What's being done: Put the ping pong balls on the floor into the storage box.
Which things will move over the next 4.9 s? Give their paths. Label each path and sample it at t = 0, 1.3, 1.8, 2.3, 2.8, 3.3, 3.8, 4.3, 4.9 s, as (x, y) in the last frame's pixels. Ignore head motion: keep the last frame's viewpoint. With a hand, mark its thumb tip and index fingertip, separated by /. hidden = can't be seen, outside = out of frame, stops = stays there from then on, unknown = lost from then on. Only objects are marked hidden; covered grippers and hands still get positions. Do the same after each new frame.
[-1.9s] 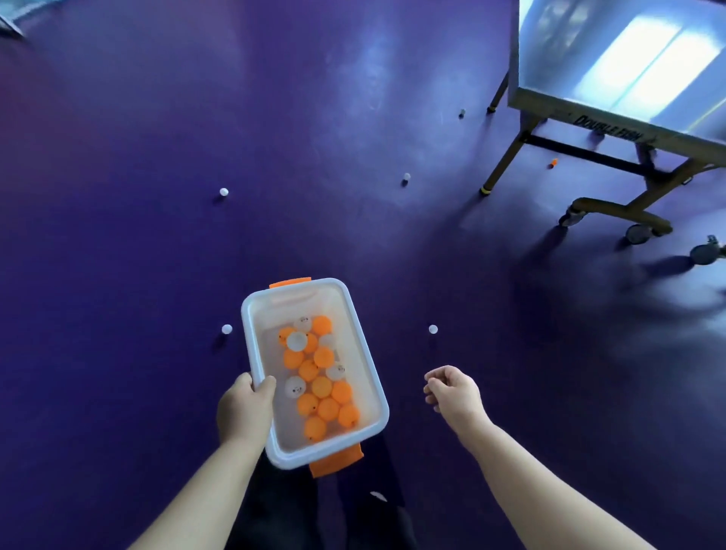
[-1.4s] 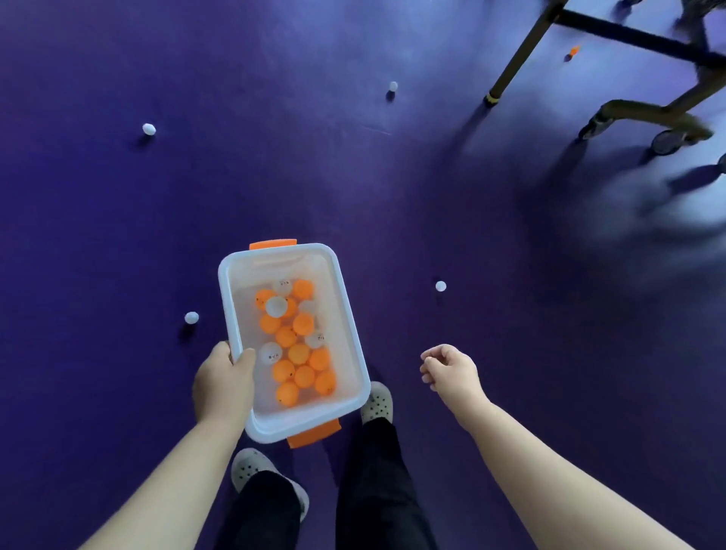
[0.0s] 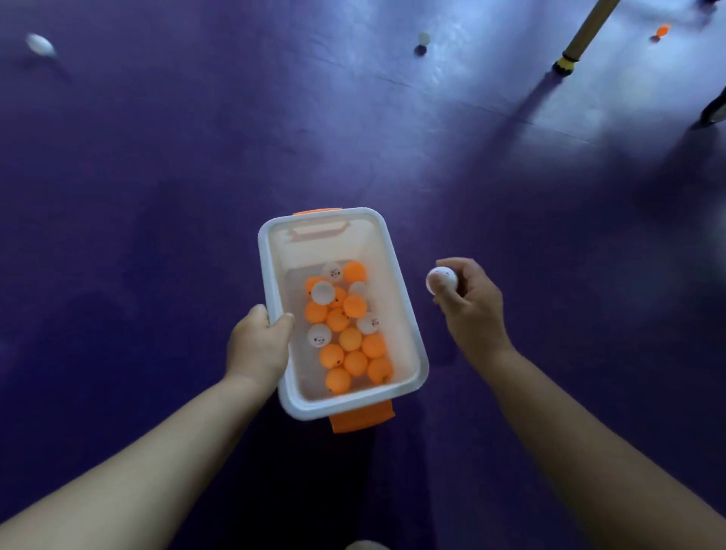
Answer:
clear storage box with orange latches: (343, 313) (110, 325) (130, 353) (103, 362) (99, 358) (106, 353) outside hidden hidden
white ping pong ball: (441, 280) (152, 391) (154, 416) (135, 411) (139, 401) (141, 392) outside hidden hidden
white ping pong ball: hidden outside outside outside (50, 404) (57, 390) outside hidden hidden
left hand: (286, 312)/(277, 332) outside/(81, 548) outside/(111, 528) outside outside (6, 275)/outside outside unknown
right hand: (432, 274)/(436, 269) (163, 324)/(185, 314) (181, 357)/(190, 352) (152, 343)/(161, 341) (156, 330)/(160, 330) (160, 329)/(167, 332) outside unknown

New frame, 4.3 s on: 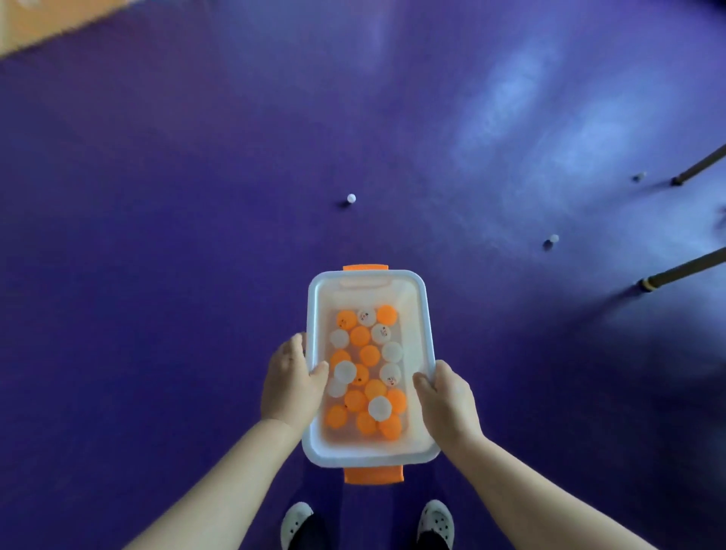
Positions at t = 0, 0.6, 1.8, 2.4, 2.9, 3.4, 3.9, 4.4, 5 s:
clear storage box with orange latches: (371, 367) (306, 253) (302, 78) (307, 158) (335, 163) (430, 96) (541, 70) (602, 77) (588, 139)
white ping pong ball: (380, 408) (304, 298) (309, 88) (314, 166) (338, 169) (430, 103) (538, 76) (597, 80) (584, 142)
white ping pong ball: (345, 371) (269, 256) (288, 70) (297, 155) (322, 158) (416, 86) (528, 55) (593, 62) (582, 127)
white ping pong ball: (339, 338) (256, 221) (281, 62) (294, 149) (320, 153) (417, 80) (534, 49) (601, 58) (586, 125)
white ping pong ball: (351, 198) (351, 198) (351, 198) (351, 198) (369, 188) (424, 106) (531, 79) (596, 88) (581, 146)
left hand: (322, 362)/(310, 343) (240, 265)/(232, 277) (276, 84)/(273, 80) (296, 161)/(290, 159) (321, 163)/(315, 158) (414, 92)/(406, 88) (522, 59)/(517, 56) (586, 65)/(583, 64) (574, 128)/(575, 127)
right hand: (421, 373)/(427, 389) (359, 258)/(368, 268) (363, 93)/(361, 99) (355, 183)/(352, 185) (367, 176)/(368, 177) (450, 95)/(450, 89) (576, 80)/(574, 73) (635, 96)/(633, 89) (604, 180)/(602, 183)

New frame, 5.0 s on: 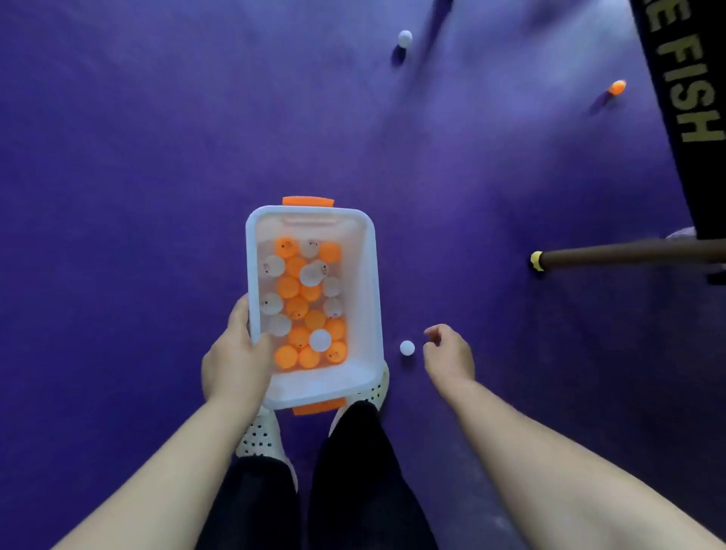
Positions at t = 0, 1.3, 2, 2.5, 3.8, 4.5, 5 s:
clear storage box with orange latches: (316, 305) (335, 213) outside outside outside (462, 19) (485, 48)
white ping pong ball: (320, 339) (353, 233) outside outside outside (451, 36) (472, 62)
white ping pong ball: (271, 304) (291, 197) outside outside hidden hidden hidden
white ping pong ball: (272, 266) (284, 155) outside outside hidden hidden hidden
white ping pong ball: (311, 276) (327, 171) outside outside outside (458, 12) (479, 42)
white ping pong ball: (406, 348) (388, 178) outside outside outside (474, 5) (494, 35)
white ping pong ball: (405, 39) (405, 39) (405, 39) (405, 39) outside (435, 43) (458, 69)
left hand: (261, 330)/(255, 292) (284, 231)/(265, 197) outside outside outside (441, 7)/outside (461, 32)/(457, 22)
right hand: (431, 344)/(427, 334) (418, 151)/(411, 160) outside outside outside (545, 71)/(546, 67) (542, 91)/(540, 89)

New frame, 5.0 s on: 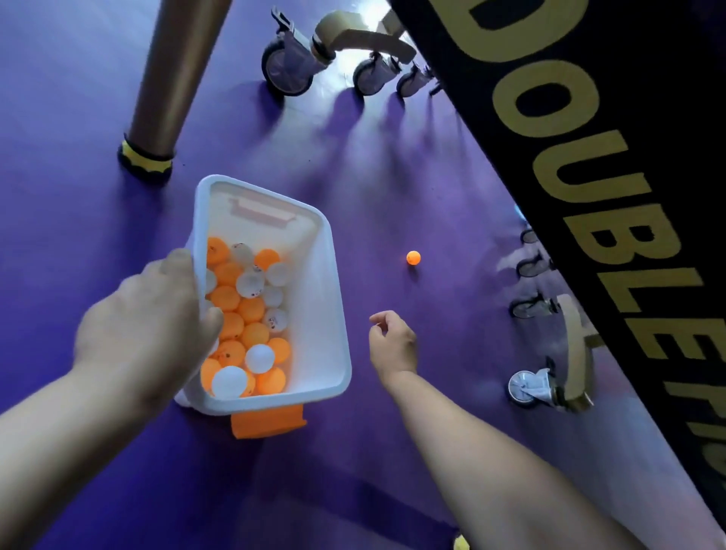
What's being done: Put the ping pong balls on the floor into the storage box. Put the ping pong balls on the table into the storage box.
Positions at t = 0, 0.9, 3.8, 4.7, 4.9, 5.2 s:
clear storage box with orange latches: (268, 297) (254, 300) outside hidden hidden hidden
white ping pong ball: (251, 284) (253, 278) outside hidden hidden hidden
orange ping pong ball: (413, 257) (409, 255) outside hidden hidden hidden
left hand: (207, 304)/(186, 282) (348, 299)/(339, 313) unknown
right hand: (381, 329)/(373, 321) (401, 267)/(401, 260) outside unknown

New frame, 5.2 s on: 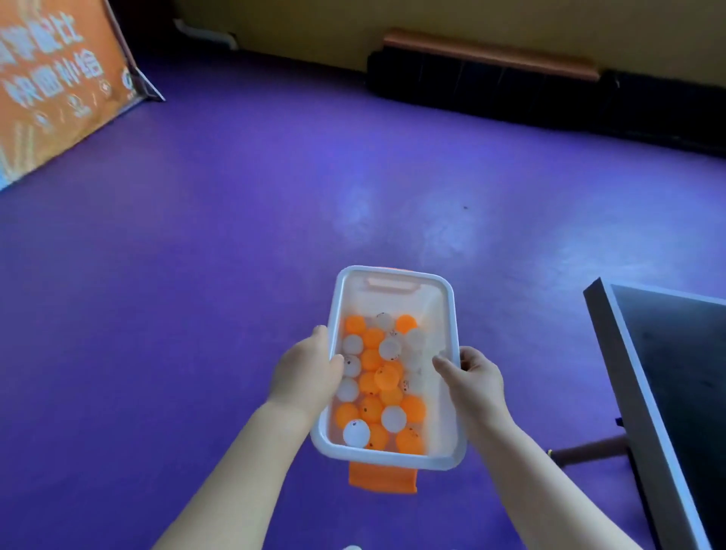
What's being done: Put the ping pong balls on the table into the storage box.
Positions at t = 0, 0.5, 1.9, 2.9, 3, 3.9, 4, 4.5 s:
clear storage box with orange latches: (390, 367) (551, 315) (661, 208) outside outside outside outside outside
white ping pong ball: (394, 418) (559, 360) (638, 218) outside outside outside outside outside
white ping pong ball: (389, 348) (559, 299) (682, 205) outside outside outside outside outside
white ping pong ball: (356, 433) (521, 363) (614, 207) (723, 151) outside outside outside outside
orange ping pong ball: (387, 376) (552, 323) (660, 209) outside outside outside outside outside
left hand: (329, 352)/(323, 352) (499, 286)/(495, 289) (652, 187)/(641, 180) outside outside outside outside outside
right hand: (436, 358)/(438, 364) (599, 320)/(600, 325) (700, 223)/(699, 230) outside outside outside outside outside

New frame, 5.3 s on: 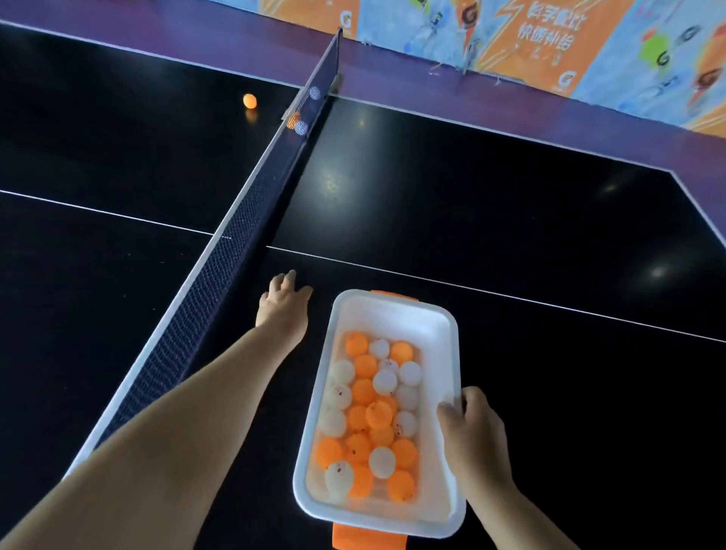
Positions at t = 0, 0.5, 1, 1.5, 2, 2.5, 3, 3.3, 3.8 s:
clear storage box with orange latches: (385, 413) (382, 408) outside outside outside outside outside outside outside
white ping pong ball: (382, 462) (387, 462) outside outside outside outside outside outside outside
white ping pong ball: (385, 381) (390, 381) (546, 521) outside outside outside outside outside outside
white ping pong ball: (339, 477) (345, 476) outside outside outside outside outside outside outside
orange ping pong ball: (379, 414) (383, 415) outside outside outside outside outside outside outside
orange ping pong ball: (292, 292) (296, 296) (463, 525) outside outside outside outside outside outside
left hand: (291, 309)/(309, 281) (309, 296)/(291, 280) outside/(458, 482) outside outside outside outside outside outside
right hand: (446, 401)/(448, 410) (440, 403)/(443, 410) outside outside unknown

